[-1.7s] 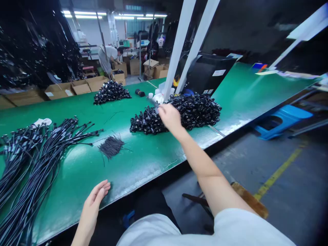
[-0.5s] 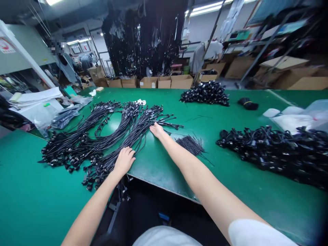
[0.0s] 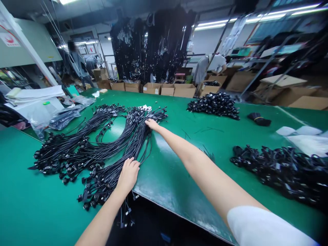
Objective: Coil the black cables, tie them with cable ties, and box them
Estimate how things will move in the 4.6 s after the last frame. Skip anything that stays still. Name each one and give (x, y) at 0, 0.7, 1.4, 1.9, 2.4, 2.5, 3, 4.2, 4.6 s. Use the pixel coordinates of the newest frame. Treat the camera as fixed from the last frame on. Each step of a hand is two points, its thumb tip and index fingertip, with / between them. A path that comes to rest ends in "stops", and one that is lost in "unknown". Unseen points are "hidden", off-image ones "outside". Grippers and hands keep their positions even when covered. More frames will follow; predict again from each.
black cable: hidden (145, 149) (163, 153) (207, 206) (202, 168) (207, 163) (184, 182) (181, 177) (189, 196)
left hand: (138, 167)/(140, 163) (139, 162)/(142, 156) (117, 187)/(124, 182) (140, 196)/(137, 197) (155, 197)/(153, 199) (161, 198)/(162, 194) (145, 191)/(146, 167) (153, 179)/(162, 176) (187, 197)/(188, 196)

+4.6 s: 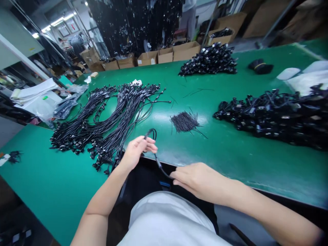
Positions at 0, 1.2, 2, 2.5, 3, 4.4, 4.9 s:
black cable: (153, 142) (171, 155) (174, 163) (165, 152) (178, 150) (168, 138) (174, 147)
black twist tie: hidden hidden hidden (197, 132) (171, 149) hidden hidden
left hand: (146, 140)/(152, 142) (172, 160)/(174, 161) (177, 161)/(177, 168) (167, 155)/(170, 157) (179, 152)/(182, 149) (165, 143)/(171, 147) (168, 147)/(175, 159)
right hand: (175, 177)/(176, 181) (174, 142)/(168, 145) (175, 135)/(172, 139) (200, 133)/(201, 133) (181, 155)/(179, 156) (168, 146)/(172, 152) unknown

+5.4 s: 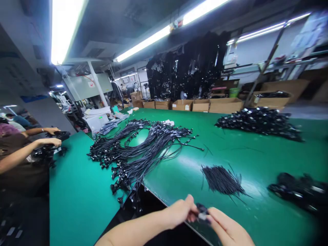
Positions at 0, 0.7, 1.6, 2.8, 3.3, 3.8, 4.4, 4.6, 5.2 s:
black cable: (201, 213) (212, 202) hidden hidden hidden hidden hidden hidden hidden
black cable: hidden hidden hidden (199, 198) (166, 179) (180, 187) (167, 169) (181, 196) (182, 192)
left hand: (200, 202)/(208, 220) (220, 206)/(215, 204) (149, 167)/(148, 168) (132, 168)/(137, 170) (161, 190)/(166, 192) (162, 182)/(168, 188) (155, 168)/(157, 171) (180, 197)/(187, 202) (177, 188)/(178, 197)

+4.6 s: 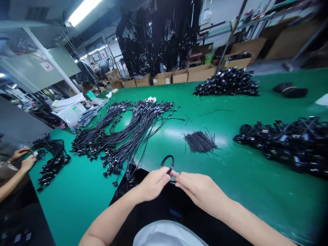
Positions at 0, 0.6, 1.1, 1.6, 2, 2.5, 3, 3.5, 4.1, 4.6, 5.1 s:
black cable: (169, 167) (169, 164) (170, 179) (174, 196) (178, 201) (182, 202) (164, 164) (169, 165) (186, 168) (184, 173) (180, 167)
black twist tie: hidden hidden hidden hidden hidden hidden (214, 142) (225, 150) hidden hidden hidden
left hand: (167, 169)/(174, 171) (164, 162)/(166, 169) (170, 180)/(171, 190) (177, 189)/(179, 199) (180, 192)/(181, 200) (185, 199)/(186, 208) (166, 169)/(166, 175) (171, 167)/(174, 166) (178, 173)/(182, 171) (180, 178)/(183, 178) (175, 174)/(178, 175)
right hand: (180, 182)/(180, 188) (181, 160)/(180, 165) (173, 166)/(167, 169) (170, 164)/(167, 171) (173, 164)/(172, 168) (173, 170)/(174, 179) (216, 146)/(214, 146) (231, 148)/(229, 148) (177, 179)/(177, 181) (180, 184)/(177, 179) (181, 174)/(179, 175)

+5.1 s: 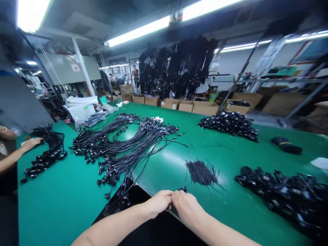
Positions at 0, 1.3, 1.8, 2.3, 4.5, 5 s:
black cable: (179, 193) (178, 205) (175, 199) (173, 199) hidden hidden
left hand: (174, 200)/(177, 202) (183, 205)/(188, 209) (179, 205)/(179, 201) (179, 211)/(175, 205) (121, 182)/(124, 176) (138, 194)/(137, 180)

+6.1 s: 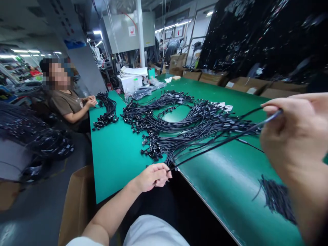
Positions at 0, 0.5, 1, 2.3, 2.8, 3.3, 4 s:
black cable: (220, 143) (179, 174) (192, 153) (220, 196) (214, 198) (217, 213) (223, 238)
left hand: (165, 172)/(167, 176) (158, 158)/(164, 161) (152, 145)/(161, 145) (227, 208)/(217, 214) (204, 181)/(206, 193) (200, 198)/(199, 216) outside
right hand: (270, 109)/(252, 107) (194, 185)/(193, 189) unknown

